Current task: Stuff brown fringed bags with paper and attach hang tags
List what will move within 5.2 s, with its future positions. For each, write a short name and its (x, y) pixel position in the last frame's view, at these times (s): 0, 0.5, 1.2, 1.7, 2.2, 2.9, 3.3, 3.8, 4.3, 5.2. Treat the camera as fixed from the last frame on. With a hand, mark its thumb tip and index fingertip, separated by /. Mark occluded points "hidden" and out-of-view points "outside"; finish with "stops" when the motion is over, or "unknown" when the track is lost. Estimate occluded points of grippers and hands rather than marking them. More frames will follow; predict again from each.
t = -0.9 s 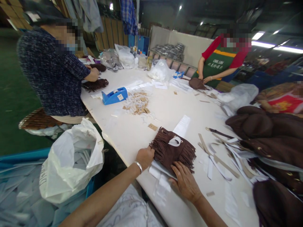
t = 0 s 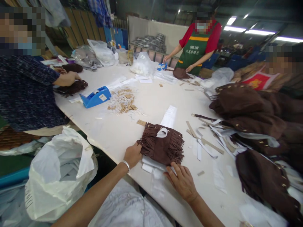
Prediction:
left hand: (139, 151)/(142, 148) (139, 155)/(138, 154) (175, 164)/(172, 163) (167, 169)/(170, 161) (156, 163)/(162, 158) (158, 163)/(164, 159) (157, 162)/(162, 158) (159, 155)/(158, 155) (157, 152)/(163, 141) (163, 151)/(164, 145)
right hand: (169, 174)/(167, 168) (173, 174)/(171, 170) (176, 172)/(175, 166) (177, 170)/(179, 167) (175, 169)/(175, 158) (172, 165)/(168, 154) (169, 155)/(166, 149) (168, 143)/(161, 139) (167, 148)/(161, 138) (164, 137)/(165, 129)

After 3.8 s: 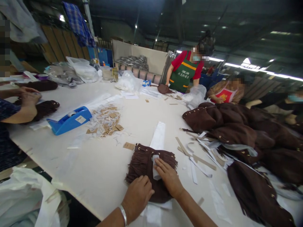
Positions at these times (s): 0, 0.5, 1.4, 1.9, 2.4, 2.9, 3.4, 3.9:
left hand: (152, 190)/(151, 191) (150, 187)/(155, 170) (157, 184)/(157, 173) (158, 185)/(159, 176) (156, 184)/(156, 175) (155, 178)/(155, 174) (156, 182)/(157, 174) (157, 185)/(157, 177)
right hand: (161, 171)/(153, 167) (161, 178)/(153, 165) (156, 163)/(156, 152) (187, 197)/(181, 187) (173, 160)/(167, 164) (160, 136)/(158, 135) (165, 133)/(165, 130) outside

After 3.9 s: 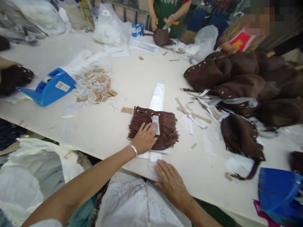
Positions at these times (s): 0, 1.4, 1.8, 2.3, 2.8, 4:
translucent white paper strip: (154, 161) (153, 173) (155, 136) (155, 131) (156, 134) (156, 130)
left hand: (157, 139)/(157, 133) (157, 141)/(158, 136) (150, 139)/(154, 136) (154, 135)/(156, 127) (153, 135)/(159, 126) (155, 133)/(158, 123)
right hand: (158, 183)/(156, 171) (150, 199)/(157, 200) (157, 121)/(155, 123) (158, 121)/(157, 123) (158, 112)/(156, 104) (159, 117)/(157, 119)

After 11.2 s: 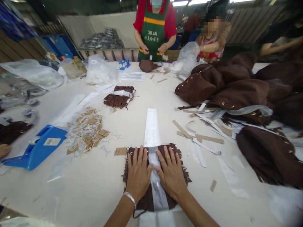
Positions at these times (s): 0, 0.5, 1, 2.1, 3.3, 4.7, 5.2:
brown fringed bag: (156, 177) (156, 177) (155, 175) (153, 183) (131, 130) (119, 95) (119, 95)
translucent white paper strip: (156, 177) (157, 179) (157, 178) (154, 185) (131, 131) (120, 88) (120, 88)
left hand: (150, 166)/(148, 151) (151, 167)/(147, 153) (150, 183)/(147, 167) (151, 222)/(154, 224) (107, 133)/(119, 130) (129, 126)/(132, 127) unknown
right hand: (158, 168)/(159, 152) (163, 167)/(163, 153) (169, 180)/(168, 162) (140, 158)/(148, 155) (149, 118)/(143, 122) unknown

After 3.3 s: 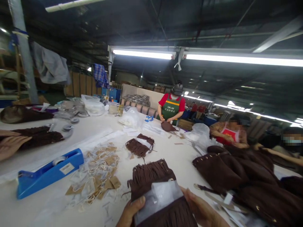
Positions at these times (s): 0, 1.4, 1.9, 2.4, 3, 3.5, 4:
brown fringed bag: (159, 197) (144, 144) stops
translucent white paper strip: (159, 199) (147, 139) stops
brown fringed bag: (168, 127) (168, 127) (168, 127) (168, 127) outside outside outside
left hand: (144, 192)/(150, 191) (150, 186)/(150, 189) unknown

